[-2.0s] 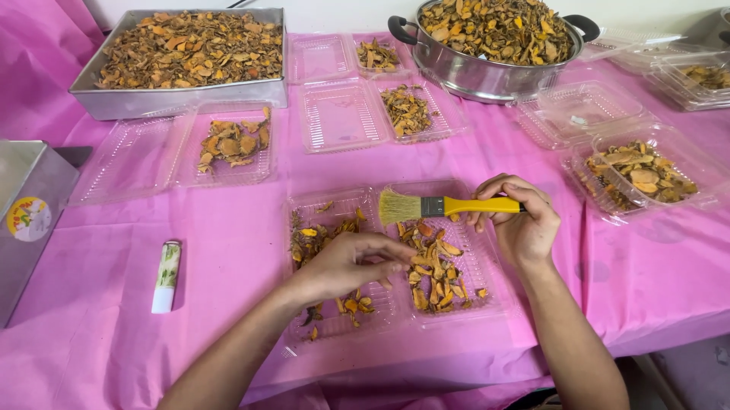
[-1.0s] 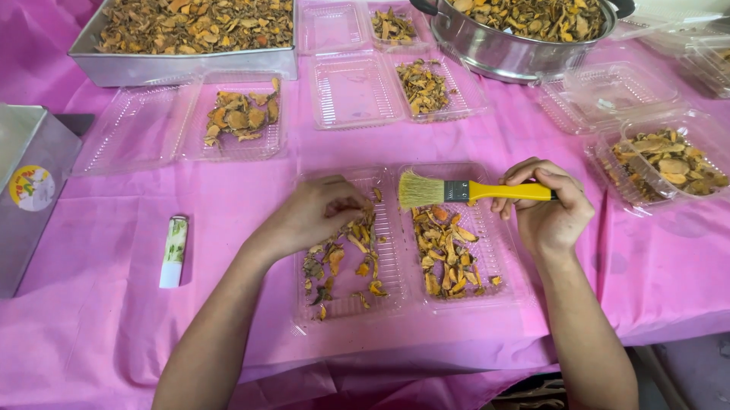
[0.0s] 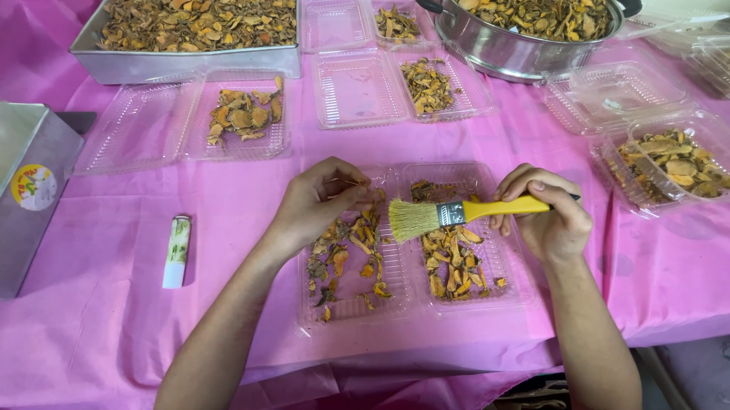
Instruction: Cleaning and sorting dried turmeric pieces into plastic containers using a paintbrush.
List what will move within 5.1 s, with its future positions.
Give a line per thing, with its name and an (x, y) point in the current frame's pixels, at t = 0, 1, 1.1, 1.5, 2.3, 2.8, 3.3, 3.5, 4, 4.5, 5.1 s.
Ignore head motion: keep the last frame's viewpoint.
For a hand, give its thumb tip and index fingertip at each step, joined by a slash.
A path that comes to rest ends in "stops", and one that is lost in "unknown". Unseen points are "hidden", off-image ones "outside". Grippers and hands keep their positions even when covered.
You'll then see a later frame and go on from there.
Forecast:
yellow-handled paintbrush: (471, 211) (455, 209) (461, 196) (446, 198) (466, 221) (496, 165) (491, 175) (484, 181) (481, 190) (467, 206) (449, 191)
small dried turmeric piece: (371, 189) (372, 194) (371, 192) (369, 189) (371, 181) (446, 229) hidden hidden hidden hidden hidden
left hand: (365, 191)/(368, 181) (366, 195)/(369, 180) (367, 195)/(371, 178) (368, 191)/(370, 177) (364, 186)/(368, 170) (418, 250)/(451, 233) (320, 271)/(335, 205) (328, 238)/(338, 220) (357, 216)/(344, 218) (355, 215)/(356, 204) (360, 188)/(367, 180)
right hand: (532, 189)/(505, 200) (515, 189)/(489, 200) (528, 182)/(498, 191) (509, 180)/(483, 191) (527, 185)/(496, 200) (555, 158)/(529, 161) (551, 159)/(523, 168) (544, 162)/(517, 172) (541, 164)/(514, 180) (529, 172)/(498, 190) (518, 178)/(483, 189)

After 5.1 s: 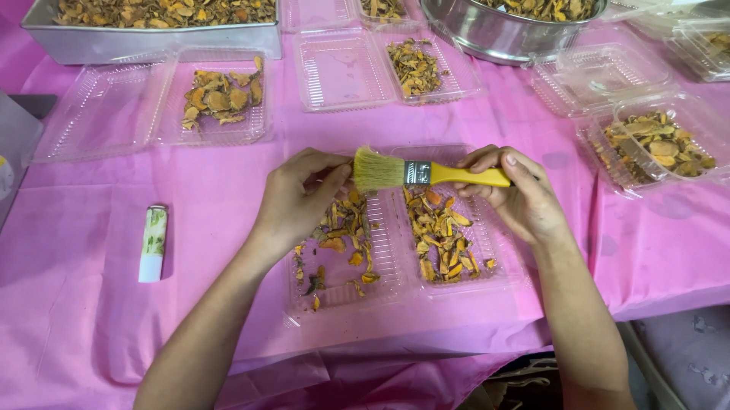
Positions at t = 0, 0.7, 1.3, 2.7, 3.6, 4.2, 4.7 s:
yellow-handled paintbrush: (437, 174) (459, 179) (458, 187) (463, 190) (456, 205) (462, 180) (452, 203)
dried turmeric sliver: (351, 172) (369, 183) (368, 187) (372, 192) (372, 185) (369, 179) (374, 188)
left hand: (345, 173)/(353, 164) (365, 199)/(369, 162) (365, 204)/(371, 165) (369, 203)/(373, 178) (368, 199)/(369, 174) (363, 191)/(363, 167) (369, 206)/(375, 180)
right hand: (507, 159)/(472, 171) (514, 168)/(492, 168) (516, 173)/(488, 178) (522, 187)/(498, 191) (510, 192)/(489, 201) (521, 179)/(499, 185) (508, 185)/(486, 196)

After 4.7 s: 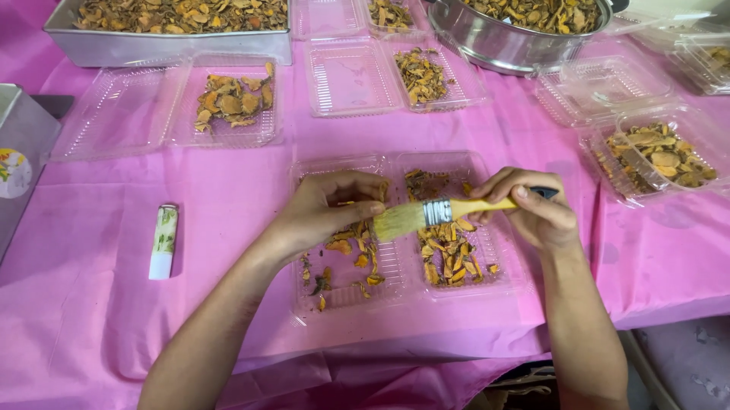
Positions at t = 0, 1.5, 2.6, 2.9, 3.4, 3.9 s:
yellow-handled paintbrush: (459, 208) (487, 156) (478, 174) (472, 189) (450, 197) (452, 207)
dried turmeric sliver: (383, 192) (392, 220) hidden hidden hidden hidden
orange dried turmeric slice: hidden hidden hidden (365, 194) (363, 181) (368, 178)
left hand: (378, 209)/(384, 184) (398, 235)/(397, 203) (356, 228)/(351, 210) (369, 203)/(368, 193) (365, 190)/(366, 176) (366, 186)/(369, 175)
right hand: (514, 192)/(491, 202) (546, 149)/(521, 156) (533, 157)/(509, 167) (529, 166)/(503, 178) (508, 193)/(485, 200) (511, 199)/(488, 208)

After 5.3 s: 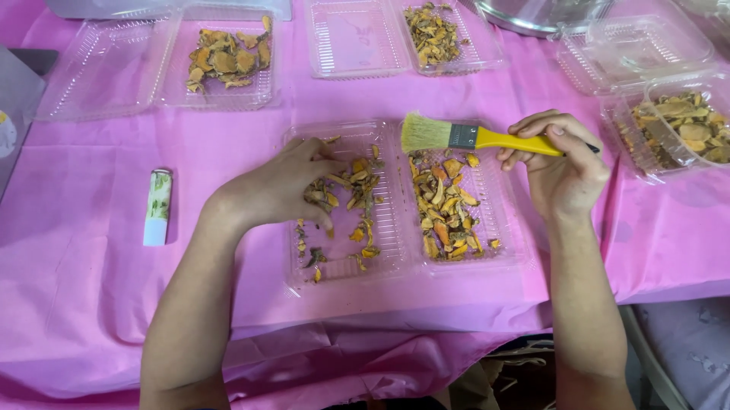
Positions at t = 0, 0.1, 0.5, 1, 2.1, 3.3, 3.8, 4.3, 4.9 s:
yellow-handled paintbrush: (485, 138) (482, 141) (484, 143) (475, 150) (462, 158) (457, 151) (452, 165) (464, 130) (451, 173)
thin dried turmeric slices: hidden hidden hidden (372, 189) (359, 147) (364, 142) (368, 144) (366, 149) (359, 143)
left hand: (334, 232)/(348, 176) (337, 206)/(356, 171) (368, 222)/(371, 149) (378, 204)/(383, 184) (356, 154)/(370, 141) (366, 151)/(380, 136) (366, 155)/(380, 130) (368, 156)/(374, 140) (363, 150)/(365, 139)
right hand: (547, 135)/(522, 131) (543, 136)/(520, 134) (546, 139)/(521, 135) (533, 141)/(512, 140) (526, 149)/(498, 154) (517, 150)/(492, 149) (512, 156)/(486, 158) (526, 141)/(500, 139) (511, 155)/(483, 161)

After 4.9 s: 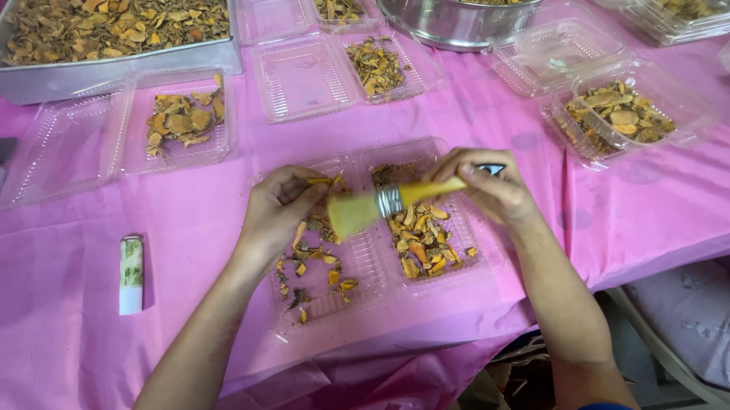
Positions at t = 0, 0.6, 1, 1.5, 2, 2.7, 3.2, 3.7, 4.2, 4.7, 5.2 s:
yellow-handled paintbrush: (409, 195) (444, 123) (442, 127) (425, 164) (428, 168) (457, 111) (445, 124) (438, 132) (435, 137) (432, 147) (425, 166)
thin dried turmeric slices: (321, 181) (354, 201) hidden hidden hidden hidden hidden hidden hidden hidden hidden
dried turmeric strip: hidden hidden hidden (337, 209) (326, 181) (359, 198) hidden hidden hidden hidden hidden
clump of dried turmeric bits: hidden hidden hidden hidden hidden hidden (307, 222) (303, 231) (311, 218) (307, 198) (302, 170)
left hand: (325, 187)/(326, 176) (351, 203)/(358, 197) (340, 238)/(340, 185) (345, 217)/(341, 206) (321, 187)/(326, 181) (362, 204)/(370, 200) (302, 252)/(307, 210) (302, 277)/(329, 210) (315, 223)/(330, 215) (311, 208)/(314, 196) (313, 182)/(307, 162)
right hand: (460, 170)/(437, 180) (507, 123)/(474, 126) (506, 124)/(474, 127) (485, 144)/(455, 154) (492, 154)/(461, 163) (515, 116)/(493, 119) (500, 124)/(478, 124) (492, 125)/(468, 128) (492, 127)/(467, 133) (488, 132)/(463, 139) (486, 143)/(458, 156)

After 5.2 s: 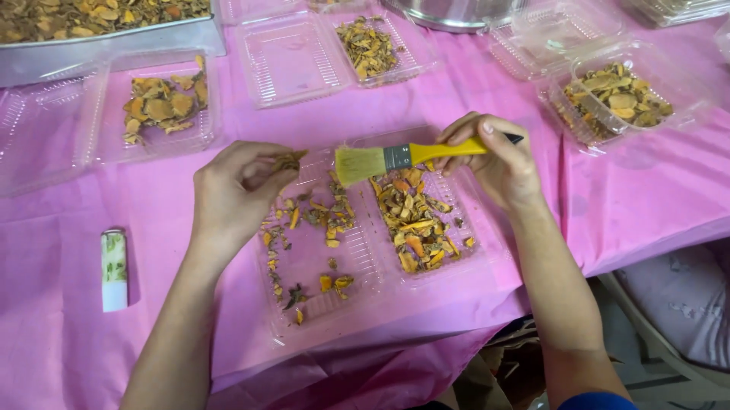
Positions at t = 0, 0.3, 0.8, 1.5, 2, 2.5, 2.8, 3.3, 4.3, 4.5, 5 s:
yellow-handled paintbrush: (419, 154) (409, 158) (398, 176) (423, 170) (449, 106) (446, 125) (439, 143) (446, 139) (430, 157) (418, 166) (409, 177)
clump of dried turmeric bits: (289, 159) (300, 156) (318, 166) (320, 178) (364, 167) hidden hidden hidden hidden hidden hidden
pinch of dried turmeric pieces: hidden hidden hidden hidden hidden hidden hidden (316, 216) (296, 195) (308, 181) (319, 178)
left hand: (301, 173)/(294, 151) (309, 170)/(297, 146) (324, 179)/(317, 155) (324, 186)/(326, 163) (368, 185)/(366, 157) (314, 200)/(322, 178) (320, 257)/(324, 206) (321, 222)/(327, 223) (305, 200)/(311, 201) (318, 185)/(318, 183) (325, 188)/(324, 182)
right hand: (482, 129)/(453, 142) (465, 154)/(442, 156) (452, 163)/(431, 167) (476, 146)/(456, 156) (502, 108)/(480, 105) (498, 109)/(474, 115) (488, 132)/(472, 130) (498, 124)/(479, 124) (484, 137)/(463, 138) (471, 153)/(454, 156) (457, 158)/(444, 164)

